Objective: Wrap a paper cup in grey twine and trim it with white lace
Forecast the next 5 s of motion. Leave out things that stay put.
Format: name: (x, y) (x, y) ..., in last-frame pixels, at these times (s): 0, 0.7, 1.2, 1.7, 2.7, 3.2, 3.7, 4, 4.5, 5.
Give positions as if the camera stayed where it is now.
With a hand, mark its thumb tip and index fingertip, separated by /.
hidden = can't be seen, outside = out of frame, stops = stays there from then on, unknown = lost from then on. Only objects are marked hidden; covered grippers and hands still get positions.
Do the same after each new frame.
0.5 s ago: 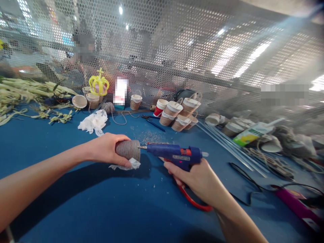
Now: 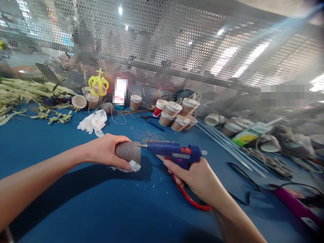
blue hot glue gun: (177, 153) (174, 151) (173, 154) (174, 156) (176, 153) (178, 153) (180, 155) (181, 151) (183, 155) (180, 159)
white lace strip: (131, 167) (132, 168) (128, 166) (128, 163) (131, 167) (133, 168) (134, 167) (137, 172) (134, 170) (131, 163)
left hand: (131, 169)/(134, 149) (132, 170)/(135, 150) (132, 163)/(131, 149) (132, 160)/(132, 148) (133, 168)/(137, 146) (134, 169)/(138, 145) (133, 169)/(139, 144) (134, 173)/(140, 144) (135, 169)/(138, 146) (132, 161)/(134, 146)
right hand: (163, 160)/(176, 177) (162, 158)/(166, 171) (161, 163)/(168, 177) (162, 166)/(169, 178) (164, 163)/(166, 174) (167, 161)/(168, 171) (168, 163)/(170, 175) (168, 158)/(169, 169) (170, 163)/(169, 172) (168, 168)/(171, 178)

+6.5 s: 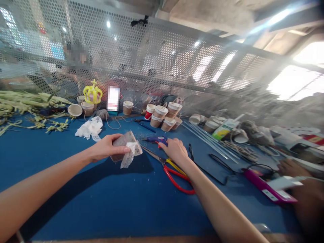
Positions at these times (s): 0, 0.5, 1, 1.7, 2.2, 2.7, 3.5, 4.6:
twine-wrapped paper cup: (125, 144) (126, 145) (139, 141) (131, 148) (124, 157) (122, 160) (120, 162) (132, 150)
white lace strip: (130, 153) (132, 156) (146, 143) (130, 147) (128, 143) (128, 149) (128, 155) (139, 145)
left hand: (131, 148)/(129, 142) (134, 152)/(131, 144) (127, 153)/(141, 144) (128, 140)/(130, 139) (126, 135)/(123, 133) (129, 139)/(126, 139) (130, 140)/(127, 144) (136, 161)/(133, 143)
right hand: (158, 142)/(161, 144) (138, 150)/(137, 147) (150, 139)/(150, 142) (141, 151)/(143, 153) (135, 159)/(138, 163) (134, 163)/(137, 167) (133, 165)/(136, 169) (140, 151)/(139, 151)

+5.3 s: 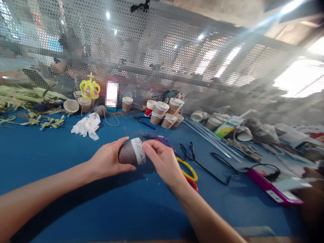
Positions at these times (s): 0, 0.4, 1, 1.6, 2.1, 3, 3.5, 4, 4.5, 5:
twine-wrapped paper cup: (132, 153) (131, 151) (126, 148) (127, 148) (126, 148) (126, 145) (125, 146) (125, 148) (126, 149) (122, 142)
white lace strip: (139, 151) (138, 149) (132, 145) (133, 150) (134, 162) (135, 154) (132, 157) (129, 157) (131, 159) (126, 150)
left hand: (133, 167)/(128, 137) (133, 164)/(127, 136) (130, 147)/(127, 137) (131, 159)/(127, 161) (131, 155)/(129, 141) (132, 153)/(128, 141) (133, 153)/(126, 142) (131, 155)/(126, 141) (129, 161)/(129, 139) (124, 152)/(126, 136)
right hand: (143, 144)/(140, 148) (144, 142)/(141, 150) (134, 156)/(136, 159) (135, 157)/(137, 158) (136, 157)/(136, 157) (132, 157)/(133, 157) (152, 137)/(151, 137) (162, 141)/(165, 139) (153, 141)/(153, 148) (148, 149)/(151, 156)

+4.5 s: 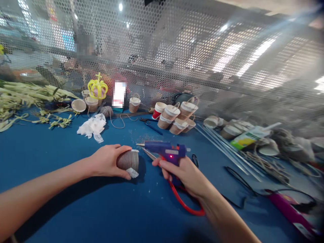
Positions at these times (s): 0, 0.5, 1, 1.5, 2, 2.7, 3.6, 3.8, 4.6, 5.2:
twine-wrapped paper cup: (128, 161) (124, 151) (122, 150) (123, 152) (125, 154) (126, 155) (124, 150) (125, 153) (126, 154) (128, 158)
blue hot glue gun: (165, 151) (162, 158) (161, 162) (162, 160) (163, 157) (164, 159) (166, 163) (168, 162) (169, 160) (168, 158)
white lace strip: (132, 173) (128, 161) (125, 160) (127, 162) (129, 165) (130, 167) (129, 161) (130, 164) (131, 166) (132, 171)
left hand: (130, 176)/(132, 148) (125, 164)/(129, 145) (124, 162)/(127, 148) (125, 165)/(128, 146) (125, 167)/(130, 144) (126, 167)/(131, 144) (127, 164)/(129, 144) (127, 167)/(130, 144) (128, 168)/(131, 143) (128, 171)/(133, 145)
right hand: (158, 158)/(157, 165) (152, 164)/(155, 171) (151, 168)/(158, 177) (152, 166)/(158, 177) (153, 162)/(159, 173) (153, 164)/(162, 178) (154, 168)/(161, 178) (156, 168)/(162, 178) (156, 166)/(164, 180) (156, 162)/(162, 175)

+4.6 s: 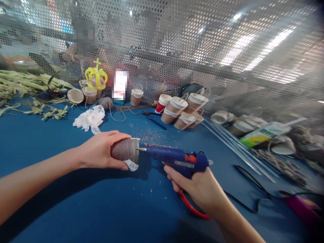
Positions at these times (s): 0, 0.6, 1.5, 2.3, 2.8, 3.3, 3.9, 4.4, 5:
twine-wrapped paper cup: (125, 151) (127, 155) (124, 146) (129, 154) stops
white lace strip: (132, 165) (132, 172) (129, 161) (135, 172) (135, 173) (135, 173) (135, 172) (135, 172) (141, 147)
left hand: (127, 167)/(131, 138) (127, 171)/(134, 140) (127, 164)/(129, 139) (128, 170)/(134, 138) (128, 171)/(134, 139) (128, 169)/(135, 139) (128, 165)/(134, 138) (127, 164)/(134, 138) (126, 160)/(134, 138)
right hand: (163, 166)/(172, 184) (163, 162)/(169, 178) (162, 172)/(168, 184) (167, 160)/(172, 177) (164, 162)/(171, 180) (166, 164)/(171, 179) (167, 165)/(170, 180) (166, 165)/(169, 180) (165, 168)/(176, 188)

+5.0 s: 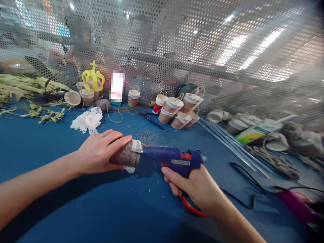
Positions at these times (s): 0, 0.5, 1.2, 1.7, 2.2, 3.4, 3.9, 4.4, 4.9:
right hand: (159, 166)/(170, 185) (161, 164)/(173, 184) (163, 163)/(172, 184) (162, 164)/(168, 181) (161, 167)/(169, 182) (161, 168)/(165, 181) (160, 168)/(167, 182) (161, 167)/(165, 181) (162, 164)/(176, 188)

